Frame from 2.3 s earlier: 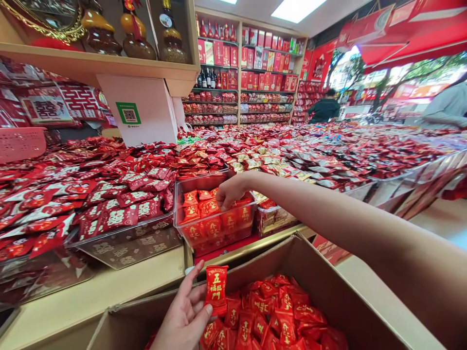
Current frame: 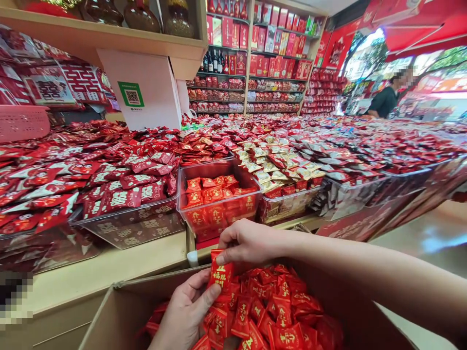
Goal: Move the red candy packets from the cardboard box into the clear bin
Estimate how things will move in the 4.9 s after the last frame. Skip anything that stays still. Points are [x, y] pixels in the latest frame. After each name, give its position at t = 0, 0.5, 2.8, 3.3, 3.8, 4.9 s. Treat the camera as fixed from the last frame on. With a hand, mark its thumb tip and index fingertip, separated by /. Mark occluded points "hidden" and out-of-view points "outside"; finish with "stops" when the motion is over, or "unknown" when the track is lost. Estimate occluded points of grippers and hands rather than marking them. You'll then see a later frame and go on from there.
red candy packet with gold characters: [221, 269] [235, 186] hidden hidden hidden hidden
left hand: [222, 282]/[220, 265] [213, 276]/[215, 267] unknown
right hand: [221, 264]/[226, 258] [236, 180]/[231, 178] [228, 195]/[229, 199] [243, 184]/[243, 184] [250, 269]/[247, 273] [249, 314]/[244, 311]

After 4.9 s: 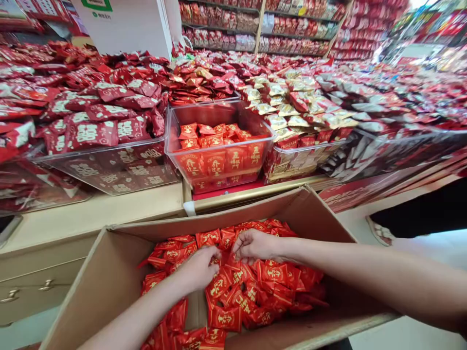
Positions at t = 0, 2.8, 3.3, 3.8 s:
right hand: [240, 258]/[235, 255] [209, 118]/[210, 124] [242, 274]/[234, 274] [233, 263]/[224, 247]

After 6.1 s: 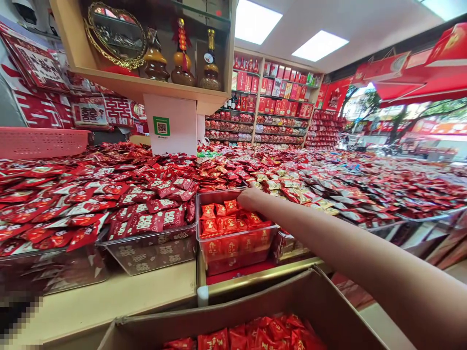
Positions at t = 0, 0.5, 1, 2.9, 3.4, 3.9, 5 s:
right hand: [242, 203]/[244, 205] [244, 200]/[245, 203] outside/[240, 332] [252, 229]/[249, 227] [249, 222]/[246, 221] [249, 243]/[241, 245] [239, 340]/outside

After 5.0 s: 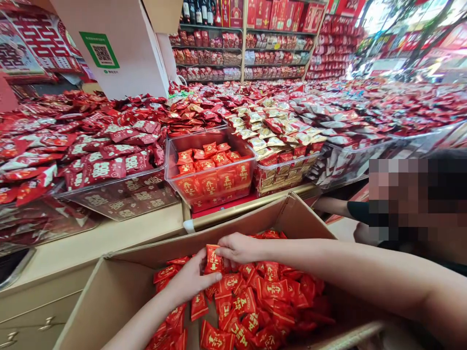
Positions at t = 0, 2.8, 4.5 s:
left hand: [219, 274]/[221, 254] [211, 267]/[212, 270] unknown
right hand: [217, 253]/[222, 262] [233, 266]/[231, 261] [212, 270]/[199, 258]

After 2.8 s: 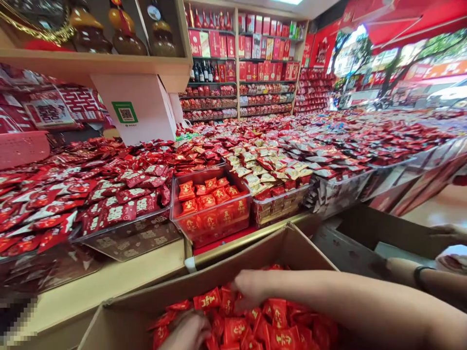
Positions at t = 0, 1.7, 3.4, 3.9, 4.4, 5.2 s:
red candy packet with gold characters: hidden hidden hidden hidden [220, 321] [211, 295]
right hand: [240, 311]/[237, 304] [216, 315]/[203, 301] [204, 335]/[209, 325] unknown

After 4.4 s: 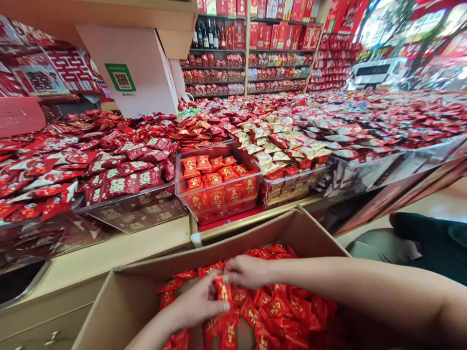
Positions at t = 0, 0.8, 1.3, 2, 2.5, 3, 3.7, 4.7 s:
red candy packet with gold characters: [223, 291] [218, 269] [204, 271] [206, 269] [207, 270] [208, 276] stops
left hand: [233, 305]/[234, 280] [206, 287]/[218, 253] unknown
right hand: [225, 280]/[229, 286] [219, 247]/[224, 264] [220, 303]/[211, 270] [222, 273]/[222, 265] [227, 183]/[223, 187] [231, 188]/[227, 182] [232, 175]/[230, 177] [233, 186]/[230, 182]

